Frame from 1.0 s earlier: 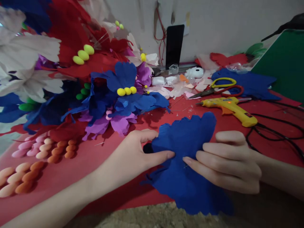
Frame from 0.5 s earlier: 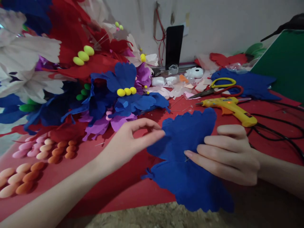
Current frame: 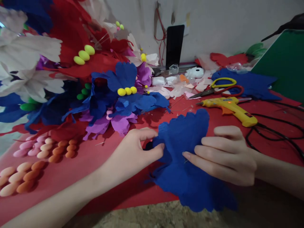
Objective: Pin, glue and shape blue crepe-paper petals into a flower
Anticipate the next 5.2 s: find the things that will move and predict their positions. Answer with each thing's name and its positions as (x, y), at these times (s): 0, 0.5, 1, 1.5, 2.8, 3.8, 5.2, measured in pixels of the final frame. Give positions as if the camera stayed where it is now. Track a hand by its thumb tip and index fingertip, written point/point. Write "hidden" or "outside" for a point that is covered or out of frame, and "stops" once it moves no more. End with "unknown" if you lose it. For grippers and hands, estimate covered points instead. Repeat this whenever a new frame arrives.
blue crepe-paper butterfly-shaped petals: (185, 160) (185, 156) (186, 150) (182, 123) (177, 146) stops
left hand: (162, 145)/(163, 155) (168, 138)/(163, 138) (147, 128)/(145, 136) (149, 117)/(159, 117) (173, 146)/(175, 138) (174, 145)/(173, 141) (175, 148)/(172, 142)
right hand: (201, 153)/(189, 160) (196, 151)/(189, 156) (192, 140)/(188, 146) (184, 130)/(183, 132) (180, 153)/(179, 157) (180, 145)/(192, 157) (176, 155)/(170, 156)

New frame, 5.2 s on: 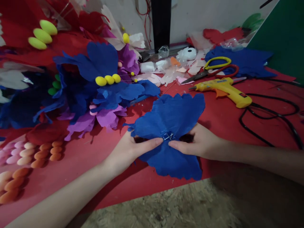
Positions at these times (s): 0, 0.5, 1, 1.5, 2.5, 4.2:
blue crepe-paper butterfly-shaped petals: (168, 136) (168, 137) (161, 123) (163, 128) (165, 130) (166, 148)
left hand: (165, 139)/(163, 132) (166, 139)/(166, 131) (161, 131)/(158, 116) (163, 132)/(162, 122) (163, 136)/(161, 127) (152, 125)/(153, 137)
right hand: (168, 146)/(162, 147) (167, 144)/(165, 143) (166, 132)/(165, 129) (165, 138)/(165, 142) (164, 141)/(164, 142) (175, 154)/(179, 154)

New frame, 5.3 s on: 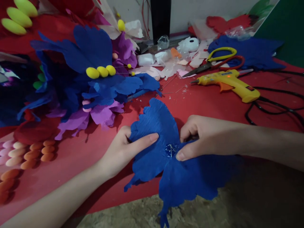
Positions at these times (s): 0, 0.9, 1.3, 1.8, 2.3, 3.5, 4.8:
blue crepe-paper butterfly-shaped petals: (170, 155) (170, 153) (170, 152) (169, 152) (169, 152) (166, 117) (170, 131)
left hand: (159, 137)/(155, 148) (163, 151)/(163, 147) (162, 149)/(160, 146) (164, 150)/(162, 145) (165, 148)/(161, 147) (140, 120)/(142, 114) (145, 138)/(159, 136)
right hand: (174, 160)/(187, 163) (175, 159)/(186, 163) (173, 158)/(186, 164) (175, 157)/(188, 162) (176, 160)/(189, 164) (195, 117)/(203, 122) unknown

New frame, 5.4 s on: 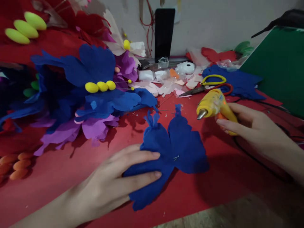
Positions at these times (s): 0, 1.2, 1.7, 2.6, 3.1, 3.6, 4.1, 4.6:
yellow hot glue gun: (216, 106) (202, 119) (205, 118) (203, 120) (206, 118) (204, 119) (204, 116) (205, 115)
left hand: (142, 181)/(159, 176) (144, 169)/(158, 162) (146, 171)/(158, 163) (149, 172)/(158, 163) (148, 171)/(157, 163) (149, 170)/(158, 162) (147, 168)/(158, 161) (145, 167)/(158, 162)
right hand: (213, 123)/(211, 115) (203, 133)/(211, 123) (206, 132)/(212, 121) (201, 139)/(210, 123) (202, 136)/(212, 119) (200, 138)/(212, 120) (200, 134)/(213, 122) (205, 130)/(212, 120)

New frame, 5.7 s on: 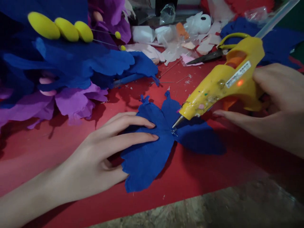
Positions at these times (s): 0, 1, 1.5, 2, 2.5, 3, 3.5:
blue crepe-paper butterfly-shaped petals: (168, 136) (167, 136) (169, 138) (177, 136) (177, 138) stops
yellow hot glue gun: (228, 80) (229, 81) (230, 83) (232, 83) (235, 83) hidden hidden
right hand: (212, 113)/(234, 95) (217, 109)/(237, 96) (214, 113)/(227, 83) unknown

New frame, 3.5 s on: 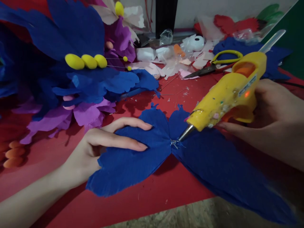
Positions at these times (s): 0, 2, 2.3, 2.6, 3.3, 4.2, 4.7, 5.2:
blue crepe-paper butterfly-shaped petals: (173, 146) (172, 148) (170, 152) (169, 153) stops
yellow hot glue gun: hidden hidden (227, 96) (219, 103) (224, 99) (227, 104) (227, 103) (232, 100)
left hand: (129, 166)/(148, 155) (133, 166)/(151, 159) (137, 179)/(156, 169) (139, 179)/(156, 170) (137, 181)/(155, 171) (136, 179)/(156, 170) stops

